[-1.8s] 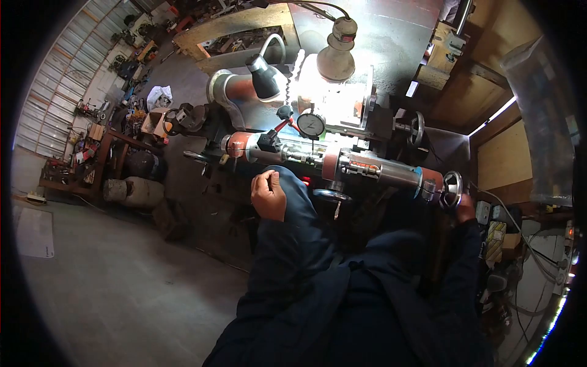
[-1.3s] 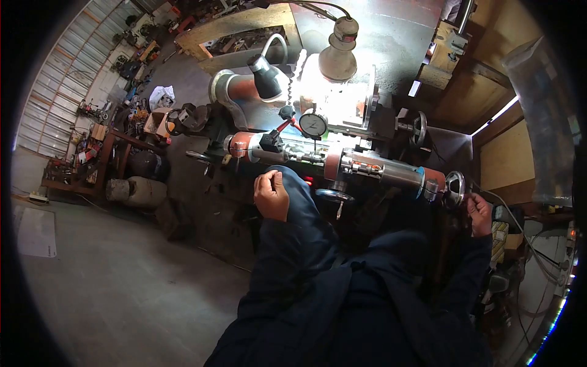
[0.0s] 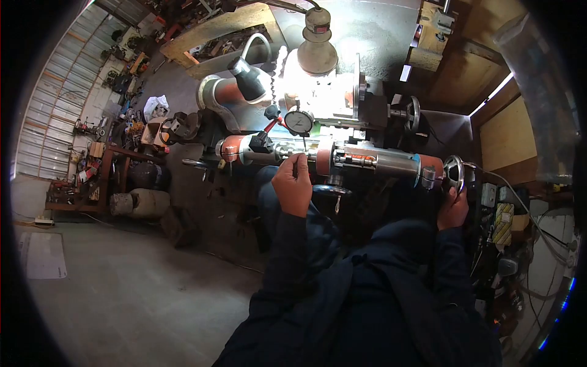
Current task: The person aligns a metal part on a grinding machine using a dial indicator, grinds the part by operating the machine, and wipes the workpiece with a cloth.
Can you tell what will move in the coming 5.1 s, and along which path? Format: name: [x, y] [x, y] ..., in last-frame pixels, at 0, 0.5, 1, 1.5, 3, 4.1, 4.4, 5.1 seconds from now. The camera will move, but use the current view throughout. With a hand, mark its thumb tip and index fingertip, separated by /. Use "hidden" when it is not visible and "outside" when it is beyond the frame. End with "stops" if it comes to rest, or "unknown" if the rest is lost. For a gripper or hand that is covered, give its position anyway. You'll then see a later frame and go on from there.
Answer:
small metal hex key: [298, 157] [304, 157] [306, 159] [305, 157] [264, 189] stops
left hand: [304, 157]/[302, 156] [309, 155]/[307, 160] [312, 157]/[308, 163] [313, 159]/[306, 165] [269, 181]/[266, 182] stops
right hand: [453, 187]/[453, 187] [451, 190]/[452, 191] [451, 190]/[452, 191] [452, 191]/[452, 188] [464, 195]/[461, 194] [458, 193]/[455, 191] [468, 188]/[464, 187] [458, 160]/[455, 161]

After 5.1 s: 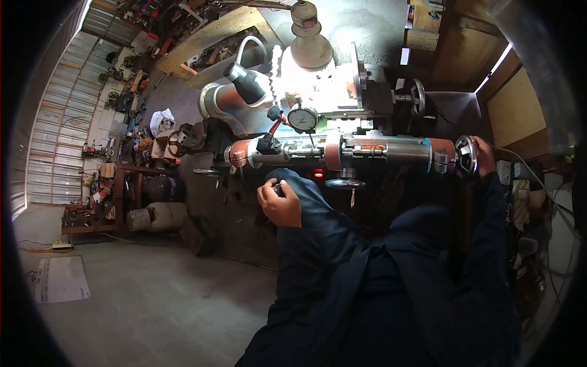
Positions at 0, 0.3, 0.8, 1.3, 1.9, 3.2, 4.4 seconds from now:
small metal hex key: [277, 189] [279, 189] [278, 186] [291, 173] [308, 158] [309, 162] [311, 162]
left hand: [282, 182]/[274, 181] [287, 183]/[275, 181] [285, 182]/[285, 183] [367, 199]/[368, 197] [319, 151]/[318, 153] [318, 156]/[318, 157] [319, 156]/[320, 145]
right hand: [469, 140]/[466, 141] [465, 162]/[461, 157] [482, 163]/[477, 160] [375, 205]/[363, 186] [353, 134]/[349, 129] [351, 135]/[350, 137] [352, 137]/[354, 136]

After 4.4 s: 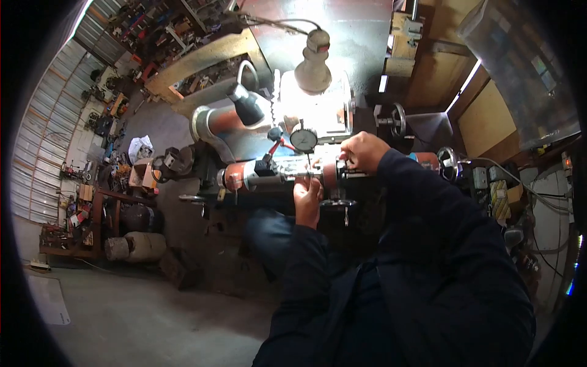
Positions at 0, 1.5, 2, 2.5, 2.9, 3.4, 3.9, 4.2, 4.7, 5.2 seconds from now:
small metal hex key: [307, 183] [256, 216] stops
left hand: [316, 176]/[315, 166] [257, 212]/[252, 206] [254, 211]/[249, 205] [259, 211]/[250, 205] stops
right hand: [346, 157]/[347, 155] [464, 161]/[461, 159] [448, 169]/[446, 167] [463, 173]/[459, 174] [457, 148]/[452, 150] [447, 154]/[443, 157] [455, 183]/[450, 181] [464, 167]/[458, 168] [446, 158]/[443, 160] [460, 179]/[456, 181]

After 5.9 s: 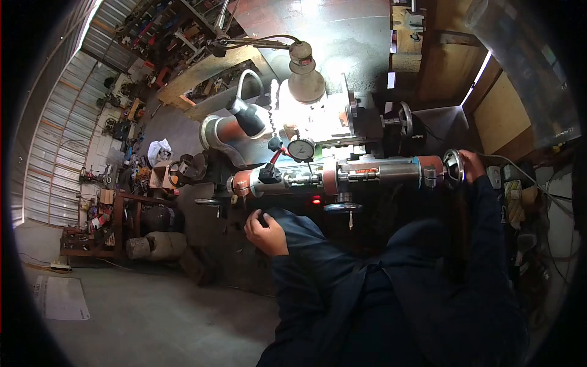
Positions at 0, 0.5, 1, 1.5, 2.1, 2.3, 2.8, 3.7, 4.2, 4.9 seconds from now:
small metal hex key: [262, 219] [266, 219] [282, 203] [301, 186] [311, 181] hidden hidden [257, 197] [256, 214] [258, 212]
left hand: [266, 216]/[259, 212] [268, 215]/[265, 210] [406, 232]/[412, 223] [305, 186]/[303, 184] [316, 179]/[312, 181] [317, 179]/[314, 182] [316, 183]/[312, 184] [264, 193]/[260, 193] [261, 211]/[259, 212] [264, 208]/[261, 210]
right hand: [457, 152]/[453, 155] [468, 180]/[461, 184] [401, 229]/[398, 190] [455, 155]/[458, 144] [457, 165]/[461, 151] [458, 167]/[462, 151] [458, 167]/[463, 152] [460, 187]/[459, 184] [467, 160]/[466, 160] [455, 183]/[452, 181]

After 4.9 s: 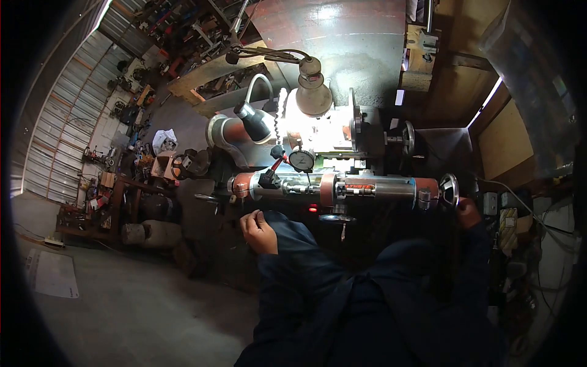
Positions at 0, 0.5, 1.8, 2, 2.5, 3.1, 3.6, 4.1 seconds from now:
small metal hex key: [255, 215] [256, 215] [300, 190] [304, 188] [308, 190] [308, 190] [308, 189] [286, 193]
left hand: [261, 212]/[258, 213] [262, 211]/[259, 213] [303, 193]/[301, 191] [308, 189]/[307, 188] [312, 190]/[310, 192] [315, 188]/[314, 196] [316, 189]/[312, 196] [293, 193]/[294, 194]
right hand: [450, 206]/[447, 204] [464, 187]/[461, 189] [457, 207]/[456, 210] [454, 209]/[453, 211] [452, 206]/[447, 203] [452, 206]/[448, 204] [451, 205]/[447, 203] [456, 212]/[454, 209]

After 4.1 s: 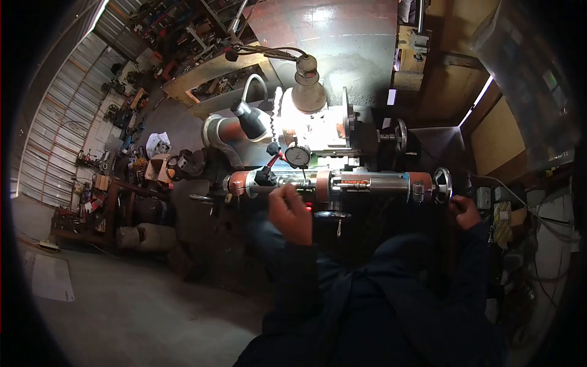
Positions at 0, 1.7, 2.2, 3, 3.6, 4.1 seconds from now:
small metal hex key: [283, 187] hidden [254, 212] [300, 182] stops
right hand: [450, 205]/[448, 203] [454, 170]/[452, 173] [443, 191]/[442, 192] [449, 203]/[447, 200] stops

